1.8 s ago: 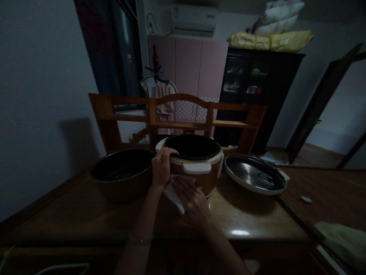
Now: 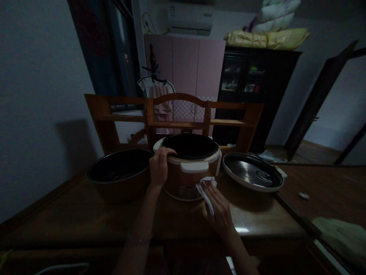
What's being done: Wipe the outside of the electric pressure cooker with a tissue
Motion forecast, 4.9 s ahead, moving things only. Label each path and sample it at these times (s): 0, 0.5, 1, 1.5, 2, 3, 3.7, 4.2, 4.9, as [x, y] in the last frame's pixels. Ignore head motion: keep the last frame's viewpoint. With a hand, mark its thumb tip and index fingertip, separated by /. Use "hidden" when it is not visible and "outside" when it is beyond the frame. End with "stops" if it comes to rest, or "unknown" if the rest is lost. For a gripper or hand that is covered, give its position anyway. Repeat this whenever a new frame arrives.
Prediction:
white tissue: [206, 190] [180, 193] [188, 196] [194, 194] [205, 189] [223, 180] [233, 182] [229, 184] [221, 165]
right hand: [209, 204]/[202, 187] [185, 207]/[176, 187] [195, 206]/[183, 194] [203, 197]/[192, 192] unknown

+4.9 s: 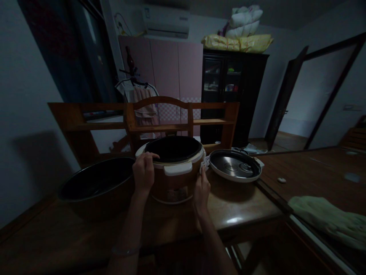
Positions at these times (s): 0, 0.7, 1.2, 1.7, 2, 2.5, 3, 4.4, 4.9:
white tissue: [205, 163] [202, 160] [203, 160] [202, 166] [202, 178] [201, 168] [199, 185] [192, 190] [184, 198]
right hand: [200, 174]/[202, 163] [192, 171]/[206, 159] [189, 168]/[205, 157] [194, 172]/[205, 164] [198, 182]/[203, 176] [193, 175]/[205, 161] [190, 191]/[199, 179] [178, 200]/[195, 187] [169, 211]/[187, 196]

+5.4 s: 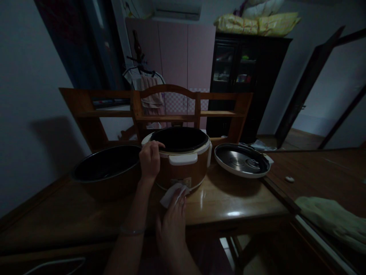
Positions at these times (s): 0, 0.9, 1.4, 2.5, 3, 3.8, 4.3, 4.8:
white tissue: [174, 196] [204, 172] [187, 176] [157, 180] [165, 190] [184, 183] [166, 178] [181, 176]
right hand: [162, 211]/[179, 191] [191, 180]/[210, 170] [172, 187]/[190, 172] [157, 193]/[152, 176] [163, 209]/[157, 197] [192, 194]/[181, 186] [173, 183]/[164, 175] [191, 183]/[184, 175]

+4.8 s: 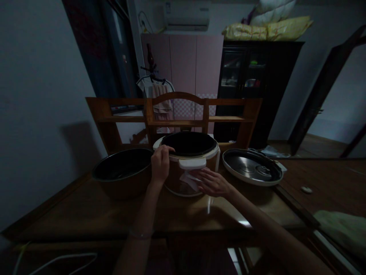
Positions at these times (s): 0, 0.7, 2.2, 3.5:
white tissue: [190, 180] [208, 173] [217, 170] [214, 175]
right hand: [199, 187]/[192, 180] [215, 182]/[209, 169] [223, 175]/[217, 165] [215, 178]/[216, 169]

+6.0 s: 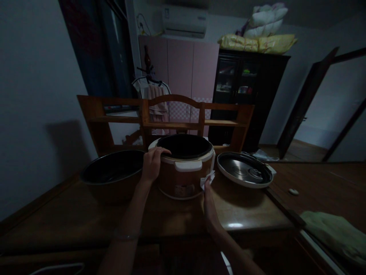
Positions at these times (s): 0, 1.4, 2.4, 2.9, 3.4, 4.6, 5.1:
white tissue: [207, 180] [155, 181] [177, 198] [181, 198] [169, 196] [190, 197] [217, 184]
right hand: [208, 185]/[208, 175] [156, 192]/[152, 179] [187, 208]/[178, 203] [189, 207]/[181, 204] [176, 205]/[164, 200] [198, 207]/[188, 203] [224, 194]/[216, 181]

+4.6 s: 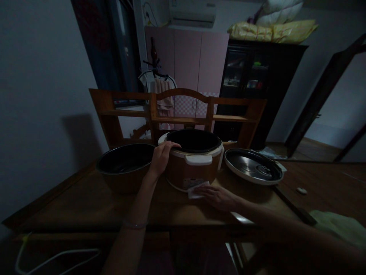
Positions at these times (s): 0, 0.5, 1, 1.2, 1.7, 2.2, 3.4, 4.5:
white tissue: [198, 190] [226, 179] [217, 181] [216, 182] [209, 188] [212, 193] [222, 158] [186, 198]
right hand: [207, 200]/[197, 196] [233, 189]/[225, 176] [219, 181]/[215, 175] [216, 185]/[214, 179] [210, 195]/[209, 184] [217, 198]/[216, 184] [215, 166]/[223, 155] [191, 206]/[181, 195]

